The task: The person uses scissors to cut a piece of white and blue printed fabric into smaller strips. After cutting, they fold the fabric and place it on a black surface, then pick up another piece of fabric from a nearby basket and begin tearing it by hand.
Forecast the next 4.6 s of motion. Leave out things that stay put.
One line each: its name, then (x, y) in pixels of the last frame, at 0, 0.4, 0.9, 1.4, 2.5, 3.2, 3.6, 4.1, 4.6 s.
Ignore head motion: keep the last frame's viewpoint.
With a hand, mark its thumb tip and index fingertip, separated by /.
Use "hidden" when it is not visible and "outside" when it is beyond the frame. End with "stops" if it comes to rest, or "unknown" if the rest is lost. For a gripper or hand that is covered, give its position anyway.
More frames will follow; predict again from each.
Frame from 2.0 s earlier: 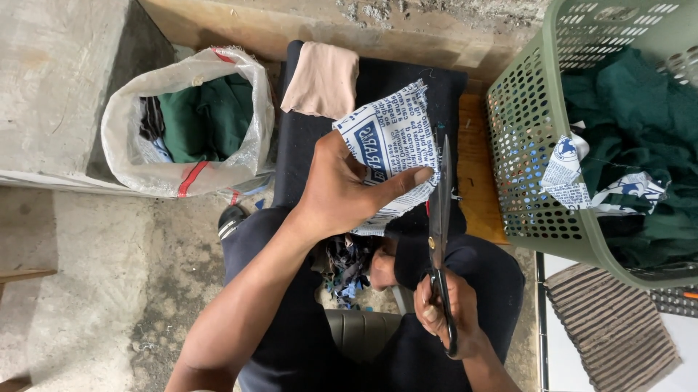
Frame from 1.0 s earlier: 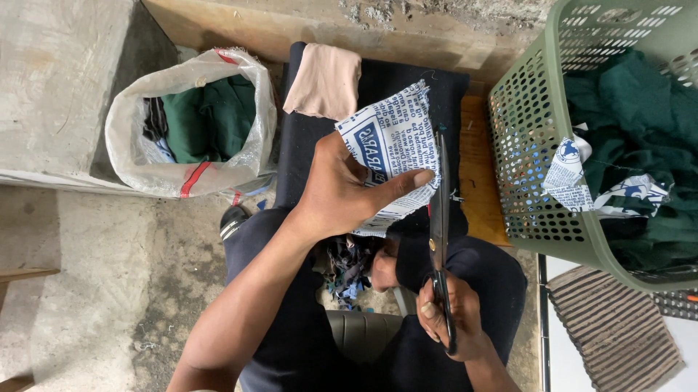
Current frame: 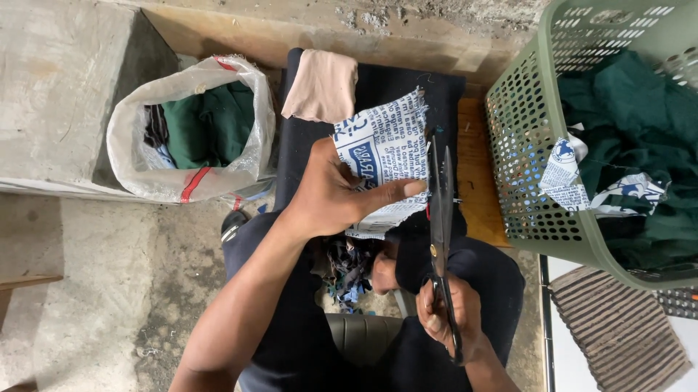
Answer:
white and blue printed fabric piece: (388, 155) (385, 155) (383, 153) (401, 166) (415, 172) (415, 167) (414, 173) (432, 198) (426, 188)
large black-handled scissors: (440, 254) (443, 250) (436, 250) (438, 250) (443, 245) (440, 243) (503, 224) (553, 141) (524, 164)
left hand: (421, 187)/(385, 181) (411, 170)/(340, 183) (411, 166)/(337, 177) (429, 184)/(411, 190) (439, 191)/(403, 201) (441, 194)/(391, 196) (445, 213)/(416, 203) (438, 239)/(451, 209) (448, 214)/(448, 197)
right hand: (424, 320)/(427, 307) (429, 317)/(430, 302) (422, 318)/(426, 303) (423, 315)/(426, 303) (421, 300)/(428, 304) (416, 296)/(426, 306) (468, 291)/(459, 281) (460, 213)/(494, 222) (450, 226)/(469, 228)

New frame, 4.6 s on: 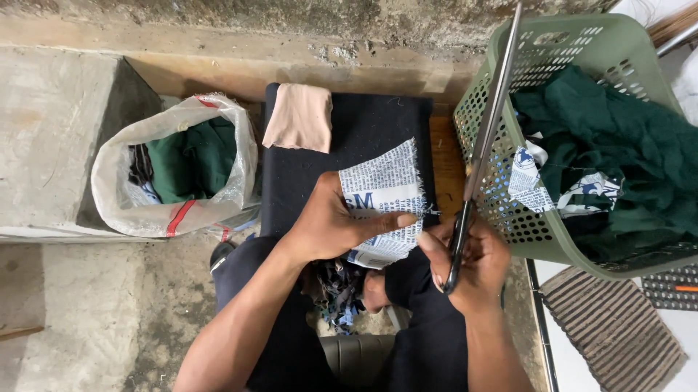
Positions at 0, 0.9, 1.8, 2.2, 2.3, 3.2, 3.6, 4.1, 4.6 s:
white and blue printed fabric piece: (386, 199) (351, 164) (349, 167) (346, 168) (345, 167) (347, 169) (388, 191) (411, 204) (402, 187)
large black-handled scissors: (476, 172) (413, 238) (414, 235) (414, 235) (414, 236) (416, 238) (493, 195) (519, 191) (506, 195)
left hand: (408, 221)/(406, 206) (379, 184)/(357, 186) (379, 184)/(355, 190) (378, 183)/(347, 188) (378, 183)/(348, 188) (380, 189)/(339, 194) (409, 229)/(408, 187) (426, 233)/(433, 203) (412, 220)/(416, 191)
right hand: (419, 234)/(435, 234) (412, 303)/(411, 285) (402, 294)/(411, 292) (404, 291)/(414, 293) (404, 292)/(415, 294) (413, 302)/(416, 294) (446, 252)/(446, 250) (432, 235)/(454, 252) (425, 237)/(447, 241)

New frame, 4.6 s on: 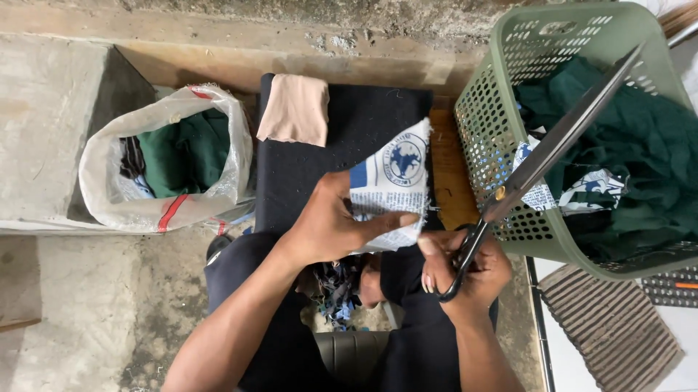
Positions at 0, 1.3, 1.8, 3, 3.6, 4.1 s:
white and blue printed fabric piece: (395, 187) (321, 158) (320, 157) (315, 156) (317, 157) (325, 160)
large black-handled scissors: (505, 196) (407, 236) stops
left hand: (404, 222)/(409, 192) (354, 182)/(345, 159) (354, 178)/(341, 164) (350, 175)/(339, 158) (353, 177)/(338, 157) (352, 169)/(348, 174)
right hand: (419, 239)/(442, 243) (403, 306)/(409, 290) (400, 303)/(408, 293) (401, 290)/(414, 295) (408, 302)/(413, 294) (404, 299)/(409, 291)

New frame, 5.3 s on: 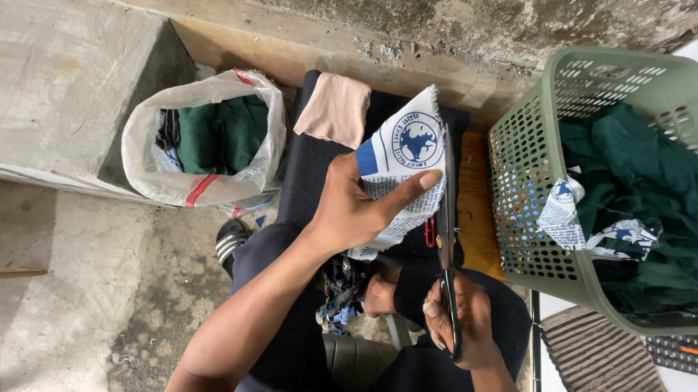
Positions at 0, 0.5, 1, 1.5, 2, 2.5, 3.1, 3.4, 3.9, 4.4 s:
white and blue printed fabric piece: (406, 166) (403, 165) (414, 174) (417, 175) (417, 175) (416, 175) (418, 176) (431, 182) (469, 240) (453, 233)
large black-handled scissors: (445, 246) (443, 244) (449, 249) (452, 248) (450, 246) (449, 245) (451, 244) (506, 236) (586, 240) (543, 237)
left hand: (432, 178)/(418, 181) (431, 176)/(412, 182) (438, 196)/(431, 187) (441, 199)/(432, 190) (441, 198)/(429, 190) (442, 199)/(431, 189) (442, 200)/(427, 193) (453, 221)/(447, 200) (485, 289)/(477, 271) (470, 237)/(474, 228)
right hand: (424, 302)/(433, 306) (419, 298)/(433, 313) (439, 320)/(437, 310) (438, 315)/(438, 310) (432, 306)/(438, 312) (423, 301)/(434, 309) (433, 308)/(433, 308) (465, 295)/(453, 290) (486, 264)/(503, 285) (459, 271)/(478, 278)

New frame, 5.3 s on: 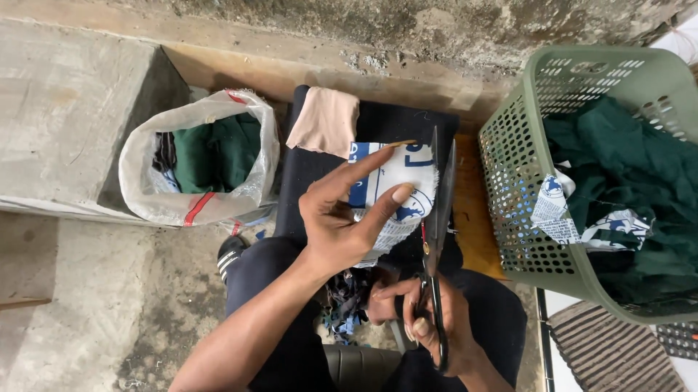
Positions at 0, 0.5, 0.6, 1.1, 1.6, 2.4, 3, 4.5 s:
right hand: (418, 323)/(397, 302) (417, 318)/(413, 311) (418, 319)/(417, 311) (414, 317)/(418, 310) (410, 310)/(417, 314) (418, 327)/(416, 318) stops

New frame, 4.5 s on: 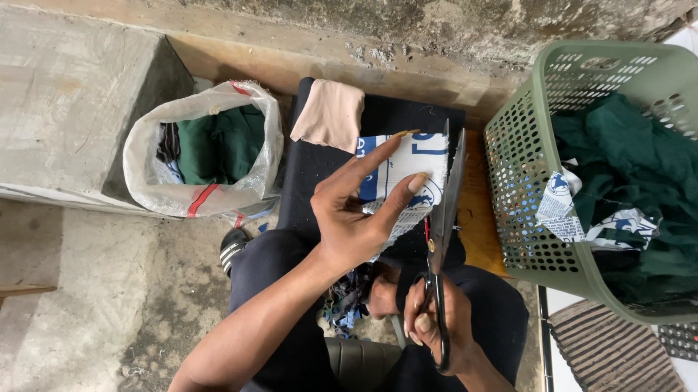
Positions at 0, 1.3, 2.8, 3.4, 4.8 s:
white and blue printed fabric piece: (406, 172) (402, 172) (397, 170) (393, 168) (147, 334)
large black-handled scissors: (436, 249) (434, 247) (432, 246) (429, 241) (515, 248)
left hand: (421, 182)/(397, 141) (420, 180)/(397, 139) (417, 177)/(392, 136) (411, 174)/(385, 133) (138, 308)/(101, 354)
right hand: (418, 321)/(416, 308) (414, 316)/(415, 308) (410, 312)/(414, 308) (401, 299)/(411, 309) (489, 284)/(534, 300)

